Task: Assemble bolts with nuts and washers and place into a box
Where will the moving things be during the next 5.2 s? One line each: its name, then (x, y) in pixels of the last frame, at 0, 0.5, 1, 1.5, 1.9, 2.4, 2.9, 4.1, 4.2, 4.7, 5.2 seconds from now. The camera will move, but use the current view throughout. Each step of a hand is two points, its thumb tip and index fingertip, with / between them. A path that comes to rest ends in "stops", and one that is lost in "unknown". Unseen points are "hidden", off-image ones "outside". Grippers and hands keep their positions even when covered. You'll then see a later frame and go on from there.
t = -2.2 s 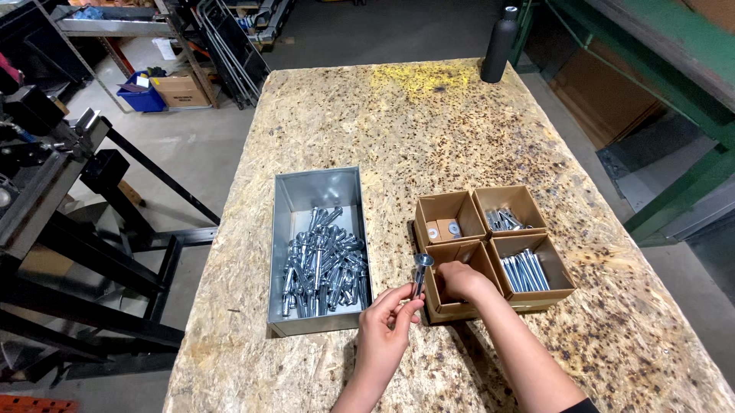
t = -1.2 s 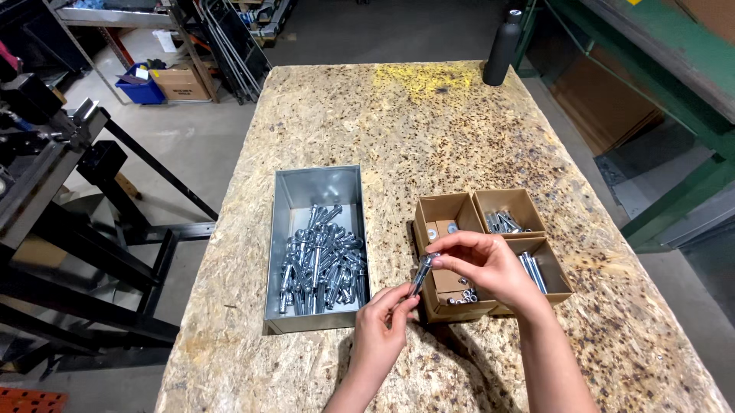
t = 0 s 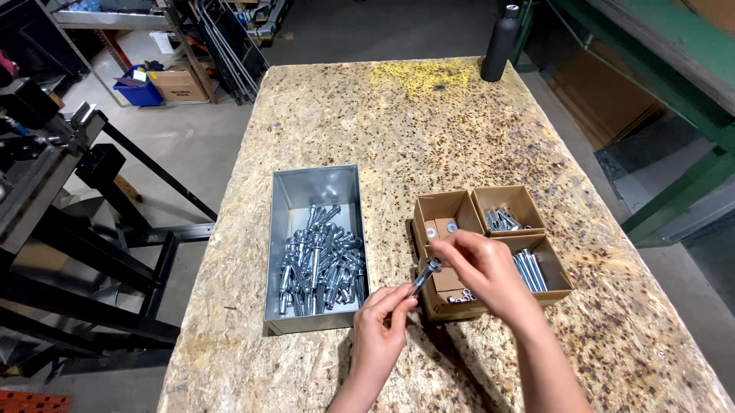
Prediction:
threaded steel bolt: hidden hidden hidden hidden hidden hidden (507, 264) (416, 278) (417, 277) (414, 274) (420, 276)
left hand: (411, 303)/(414, 287) (409, 301)/(412, 285) (412, 304)/(415, 288) (347, 292)/(346, 269) (282, 286)/(273, 282) (301, 294)/(291, 288) (366, 283)/(359, 283) (412, 300)/(414, 291) stops
right hand: (433, 248)/(428, 258) (440, 268)/(425, 242) (433, 260)/(434, 268) (479, 250)/(486, 243) (502, 275)/(517, 277) (516, 274)/(510, 273) (504, 275)/(507, 273) (489, 222)/(489, 223) (489, 221)/(490, 218) (498, 223)/(484, 215) (500, 190)/(497, 188)

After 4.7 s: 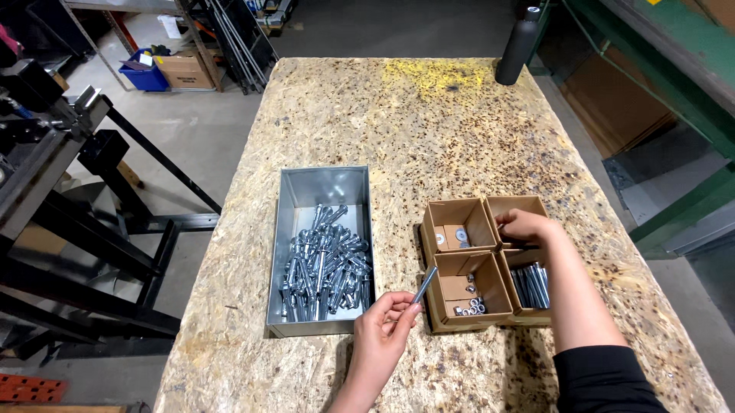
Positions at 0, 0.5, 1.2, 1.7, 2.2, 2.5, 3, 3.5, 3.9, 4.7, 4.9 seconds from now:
threaded steel bolt: (424, 286) (430, 288) (442, 293) (434, 296) (424, 282) stops
steel anchor sleeve: hidden (502, 215) (467, 261) (437, 290) (423, 286) stops
left hand: (417, 308)/(418, 301) (422, 310)/(423, 302) (431, 319)/(433, 309) (433, 321)/(427, 296) (415, 311)/(415, 286) (415, 310)/(415, 286) (412, 307)/(411, 282) stops
right hand: (509, 233)/(493, 224) (514, 201)/(511, 199) (482, 243)/(474, 241) (443, 271)/(433, 270) (469, 236)/(455, 233) (445, 240)/(453, 237) (441, 245)/(441, 245) (447, 244)/(443, 240) (446, 243)/(441, 237) (440, 241)/(443, 235) (436, 229)/(438, 227)

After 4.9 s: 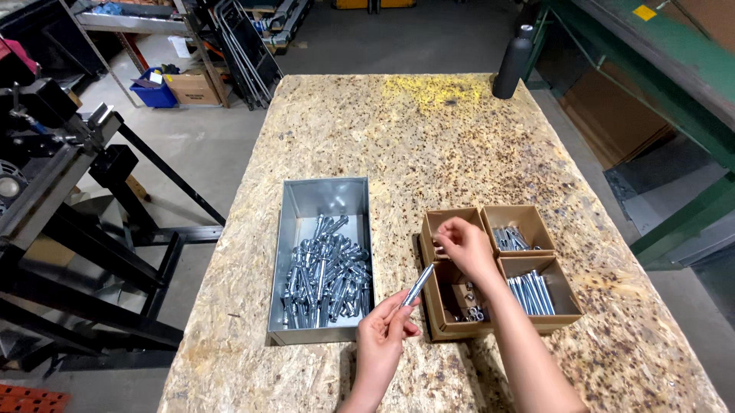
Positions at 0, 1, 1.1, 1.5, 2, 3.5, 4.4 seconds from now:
threaded steel bolt: (418, 286) (424, 297) (423, 296) (426, 290) (430, 290) (434, 301) (432, 297)
steel anchor sleeve: (417, 288) (424, 298) (422, 297) (424, 293) (428, 292) (434, 301) (432, 298)
flat steel washer: (438, 241) (429, 282) (428, 280) (436, 274) (438, 275) hidden (444, 281)
left hand: (410, 312)/(409, 289) (415, 318)/(415, 296) (416, 319)/(417, 296) (418, 316)/(418, 292) (421, 318)/(423, 294) (428, 324)/(430, 302) (423, 321)/(424, 298)
right hand: (434, 237)/(436, 235) (434, 280)/(424, 261) (428, 291)/(419, 264) (470, 264)/(462, 257) (464, 297)/(454, 290) (443, 280)/(433, 270) (451, 281)/(441, 270)

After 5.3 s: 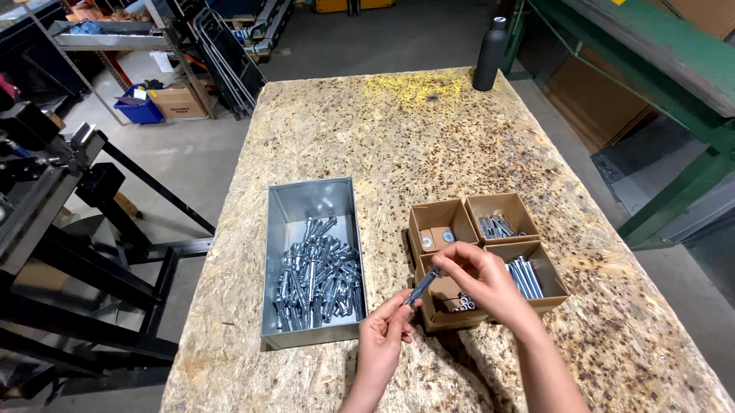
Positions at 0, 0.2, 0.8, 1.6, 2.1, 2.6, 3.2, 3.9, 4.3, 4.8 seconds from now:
threaded steel bolt: (421, 287) (418, 288) (420, 290) (418, 292) (419, 290) (420, 290) (303, 273) hidden hidden hidden
steel anchor sleeve: (420, 288) (417, 289) (419, 291) (418, 292) (419, 290) (420, 290) (303, 273) hidden hidden hidden
left hand: (410, 312)/(411, 289) (405, 313)/(406, 289) (406, 310)/(408, 289) (404, 313)/(407, 289) (405, 312)/(408, 289) (387, 316)/(401, 290) (289, 303)/(288, 278) (308, 298)/(294, 292) (336, 287)/(331, 275) (384, 298)/(385, 285)
right hand: (436, 263)/(430, 266) (439, 274)/(428, 266) (435, 267)/(447, 291) (433, 274)/(453, 295) (432, 268)/(444, 285) (429, 270)/(460, 297) (473, 269)/(480, 287) (437, 311)/(444, 300) (442, 313)/(433, 307) (449, 289)/(444, 286)

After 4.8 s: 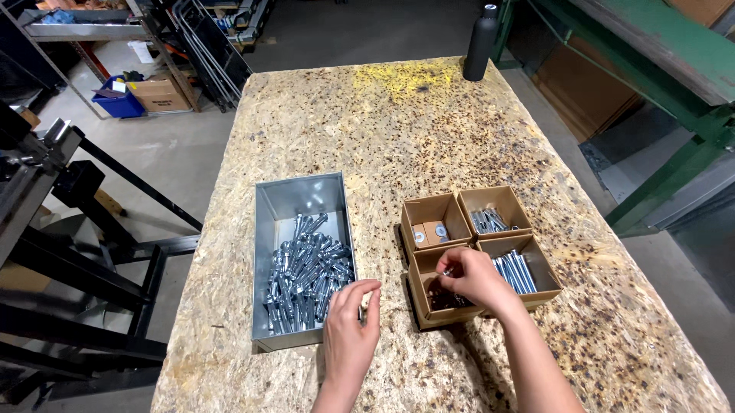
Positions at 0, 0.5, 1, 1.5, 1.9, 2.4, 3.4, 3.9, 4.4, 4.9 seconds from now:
small steel hex nut: (448, 272) (438, 289) hidden hidden hidden hidden hidden hidden hidden hidden
threaded steel bolt: hidden hidden hidden hidden (495, 266) (473, 268) (414, 275) (409, 274) (409, 266) (418, 275)
left hand: (377, 296)/(378, 283) (371, 297)/(374, 283) (368, 296)/(370, 284) (375, 297)/(378, 285) (380, 298)/(383, 286) (386, 299)/(389, 287) (405, 300)/(412, 292) (409, 300)/(406, 284) (410, 295)/(408, 278) (414, 299)/(416, 284)
right hand: (443, 284)/(437, 282) (438, 300)/(440, 298) (501, 248)/(507, 245) (506, 276)/(494, 275) (497, 280)/(485, 270) (494, 277)/(491, 272) (481, 202)/(481, 203) (481, 219)/(483, 217) (481, 216)/(485, 217) (444, 252)/(435, 243)

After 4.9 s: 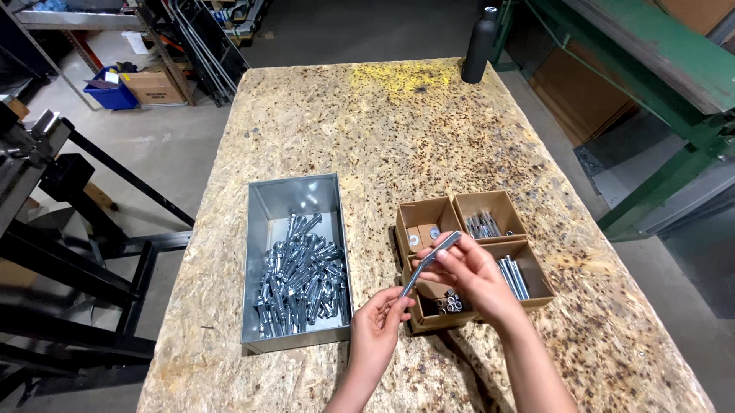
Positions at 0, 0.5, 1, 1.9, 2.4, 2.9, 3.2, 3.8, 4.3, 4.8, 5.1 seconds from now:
threaded steel bolt: (411, 280) (398, 285) (397, 271) (400, 272) (392, 271) (397, 270) (405, 274) stops
steel anchor sleeve: (442, 245) (408, 279) (396, 272) (399, 273) (391, 272) (396, 272) (404, 275) stops
flat steel washer: hidden hidden hidden hidden hidden (419, 228) (416, 248) (417, 260) stops
left hand: (407, 304)/(409, 289) (398, 302)/(389, 276) (381, 293)/(384, 277) (383, 294)/(387, 279) (377, 292)/(379, 277) (380, 291)/(384, 277) (388, 293)/(391, 279) (388, 295)/(394, 279) (390, 295)/(399, 283) stops
right hand: (438, 258)/(429, 249) (403, 293)/(397, 278) (453, 225)/(450, 218) (428, 237)/(426, 233) (430, 241)/(427, 233) (428, 228)/(422, 228) (418, 255)/(415, 246) (420, 271)/(422, 265) (444, 253)/(442, 252) (441, 292)/(428, 284) (441, 292)/(430, 292)

